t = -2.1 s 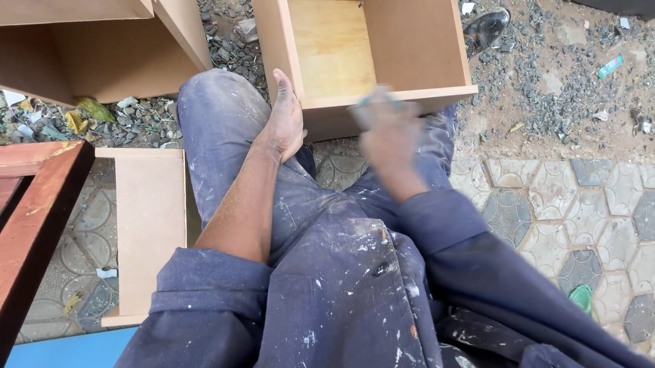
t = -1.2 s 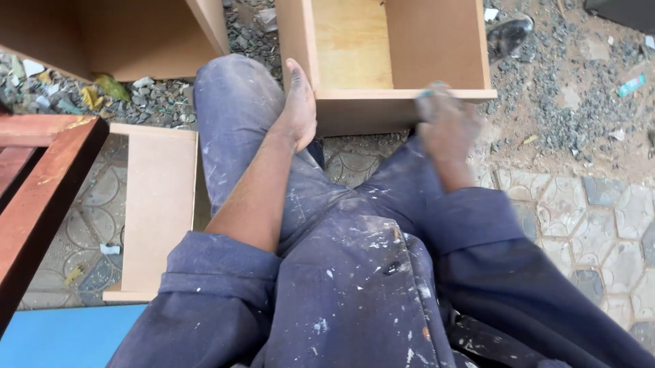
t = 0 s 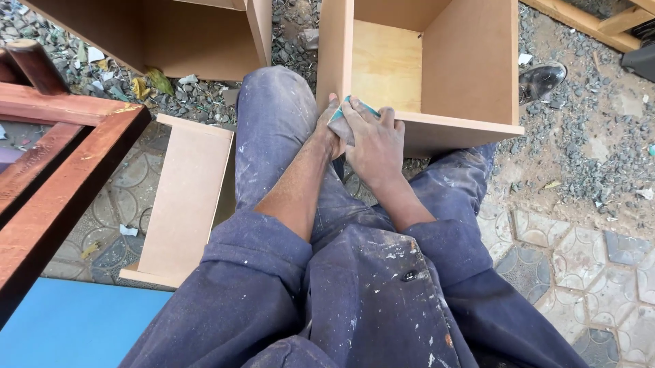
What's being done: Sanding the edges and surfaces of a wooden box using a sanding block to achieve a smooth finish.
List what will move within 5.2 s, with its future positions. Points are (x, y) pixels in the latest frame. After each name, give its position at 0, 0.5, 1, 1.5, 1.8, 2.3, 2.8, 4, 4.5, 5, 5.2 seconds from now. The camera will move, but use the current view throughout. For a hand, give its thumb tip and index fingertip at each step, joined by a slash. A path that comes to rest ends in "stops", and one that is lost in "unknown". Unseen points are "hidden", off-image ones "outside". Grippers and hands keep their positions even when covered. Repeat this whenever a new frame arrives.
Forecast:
sanding block with teal core: (350, 118) (347, 123) (355, 116) (371, 120) (398, 125) (446, 127) (448, 126) (437, 127) (354, 119) (343, 119) (342, 119)
open wooden box with plywood bottom: (416, 72) (419, 72) (422, 76) (422, 77) (420, 75) (418, 74) (417, 72) (420, 68) (419, 74) (426, 77) (429, 78)
left hand: (332, 93)/(353, 105) (308, 103)/(329, 104) (340, 95)/(347, 109) (339, 84)/(342, 96) (328, 76)/(341, 97) (314, 72)/(343, 96) (310, 71)/(345, 96) (316, 73)/(347, 101) (309, 73)/(344, 99) (313, 75)/(333, 94) (311, 74)/(355, 97)
right hand: (356, 140)/(346, 107) (355, 146)/(348, 111) (359, 142)/(356, 104) (381, 142)/(375, 105) (406, 150)/(405, 120) (442, 149)/(453, 116) (446, 149)/(453, 115) (435, 146)/(443, 118) (369, 141)/(351, 112) (355, 124)/(342, 111) (354, 133)/(341, 102)

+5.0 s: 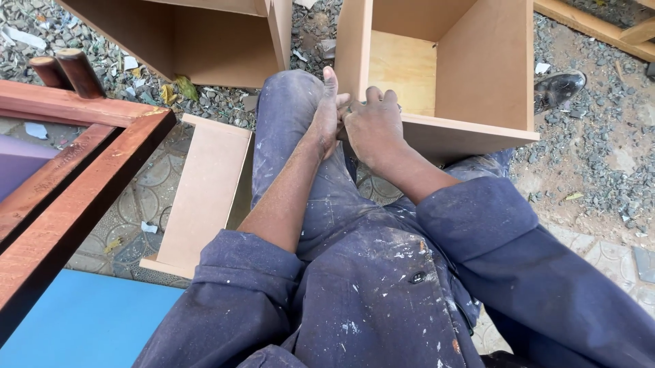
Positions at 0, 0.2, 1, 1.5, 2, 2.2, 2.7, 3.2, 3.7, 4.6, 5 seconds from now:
sanding block with teal core: (353, 118) (352, 117) (403, 124) (360, 120) (349, 116) (399, 123) (352, 122) (363, 119) (458, 128) (403, 122) (365, 118)
left hand: (324, 75)/(344, 96) (321, 73)/(364, 97) (347, 68)/(349, 95) (342, 74)/(355, 96) (340, 74)/(356, 96) (336, 73)/(354, 101) (318, 55)/(357, 92) (323, 66)/(361, 98) (324, 69)/(358, 101) (331, 70)/(356, 99) (333, 70)/(355, 97)
right hand: (365, 122)/(353, 111) (364, 130)/(350, 101) (400, 148)/(407, 113) (364, 146)/(371, 104) (354, 141)/(358, 100) (401, 146)/(408, 109) (358, 150)/(353, 111) (372, 144)/(367, 107) (456, 150)/(462, 123) (405, 144)/(411, 112) (373, 145)/(371, 107)

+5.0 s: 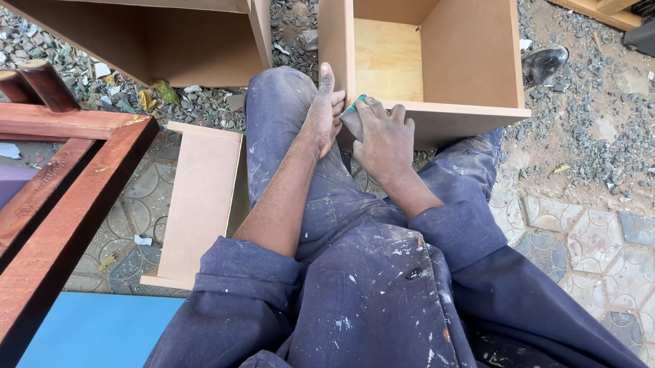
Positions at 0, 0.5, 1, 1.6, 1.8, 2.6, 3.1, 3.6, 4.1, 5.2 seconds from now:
sanding block with teal core: (357, 116) (351, 121) (348, 117) (351, 116) (422, 118) (454, 117) (472, 122) (428, 116) (352, 115) (490, 165)
open wooden box with plywood bottom: (420, 63) (421, 64) (423, 67) (430, 70) (428, 69) (432, 69) (427, 70) (428, 68) (434, 73) (427, 75)
left hand: (320, 69)/(345, 93) (320, 69)/(341, 93) (324, 69)/(350, 94) (323, 70)/(361, 98) (319, 67)/(347, 95) (311, 66)/(347, 93) (349, 74)/(344, 85) (349, 76)/(342, 85) (328, 78)/(348, 95) (425, 147)/(437, 106)
right hand: (367, 143)/(362, 104) (355, 148)/(358, 112) (351, 144)/(356, 105) (353, 142)/(355, 104) (424, 141)/(429, 109) (420, 126)/(471, 104) (469, 139)/(478, 122) (429, 140)/(431, 115) (355, 141)/(351, 104) (473, 178)/(507, 146)

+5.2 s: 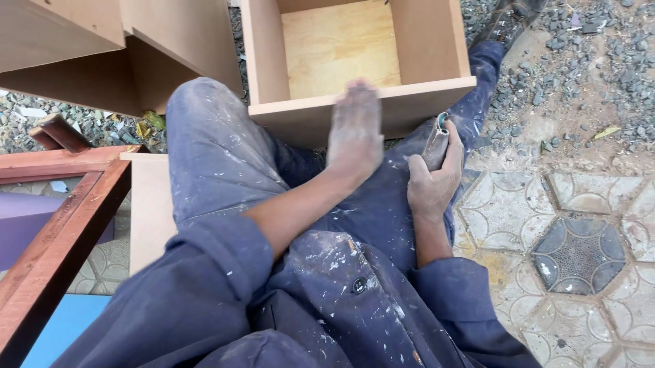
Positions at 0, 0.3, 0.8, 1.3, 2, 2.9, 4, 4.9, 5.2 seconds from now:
sanding block with teal core: (436, 144) (462, 149) (464, 141) (456, 142) (501, 98) (369, 97) (473, 112) (288, 129) (403, 105)
open wooden box with plywood bottom: (353, 57) (353, 55) (362, 53) (359, 55) (354, 43) (337, 37) (337, 44) (325, 45) (321, 49)
left hand: (376, 135)/(372, 89) (441, 110)/(471, 82) (389, 95)/(391, 83) (457, 83)/(422, 93) (329, 86)/(324, 102) (329, 79)/(326, 95) (288, 51)/(319, 70) (209, 67)/(267, 83) (207, 66)/(269, 82)
right hand: (419, 162)/(450, 118) (435, 161)/(479, 127) (445, 155)/(476, 123) (439, 153)/(468, 125) (482, 88)/(524, 86) (346, 88)/(387, 87) (445, 117)/(485, 103) (291, 144)/(283, 112) (390, 125)/(398, 92)

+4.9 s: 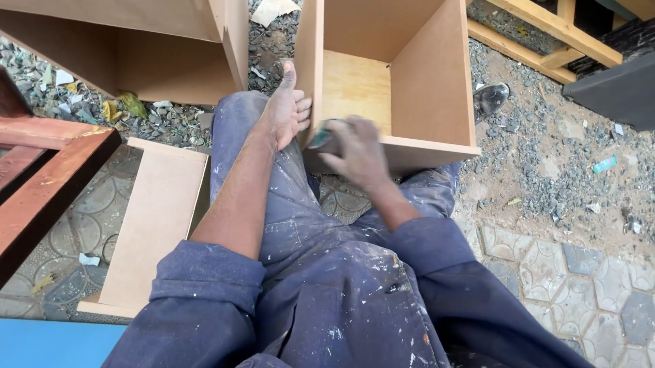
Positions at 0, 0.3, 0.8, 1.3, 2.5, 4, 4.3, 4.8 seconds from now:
sanding block with teal core: (326, 142) (428, 149) (355, 147) (407, 157) (378, 134) (347, 123) (445, 138) (462, 135)
open wooden box with plywood bottom: (385, 84) (383, 86) (386, 88) (389, 93) (383, 101) (387, 98) (391, 93) (390, 82)
left hand: (283, 65)/(305, 96) (286, 64)/(308, 95) (320, 98)/(322, 95) (358, 153)/(354, 132) (305, 130)/(309, 128) (317, 132)/(305, 100) (343, 134)/(343, 122) (359, 138)/(350, 128)
right hand: (324, 156)/(329, 126) (412, 162)/(427, 138) (345, 164)/(355, 137) (382, 164)/(418, 141) (376, 150)/(379, 119) (351, 130)/(350, 129) (450, 142)/(450, 140) (468, 141)/(464, 140)

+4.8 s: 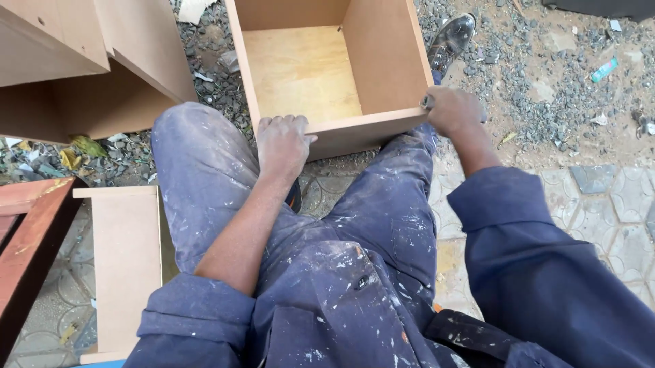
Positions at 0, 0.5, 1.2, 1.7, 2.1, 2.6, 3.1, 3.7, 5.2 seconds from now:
sanding block with teal core: (429, 103) (422, 119) (343, 138) (273, 139) (271, 150) (311, 134) (305, 139) (268, 142) (265, 143)
open wooden box with plywood bottom: (330, 67) (335, 72) (328, 80) (324, 81) (321, 83) (316, 87) (304, 98) (311, 92) (320, 91)
left hand: (313, 138)/(301, 129) (315, 143)/(305, 133) (288, 146)/(258, 122) (246, 134)/(266, 135) (232, 128)/(258, 132) (244, 128)/(265, 126) (174, 120)/(235, 109) (187, 109)/(247, 100) (194, 109)/(257, 115)
right hand: (436, 109)/(433, 108) (428, 125)/(421, 112) (350, 144)/(334, 119) (287, 143)/(258, 131) (282, 170)/(259, 136) (311, 159)/(311, 115) (293, 159)/(307, 116) (280, 162)/(265, 127) (274, 157)/(273, 144)

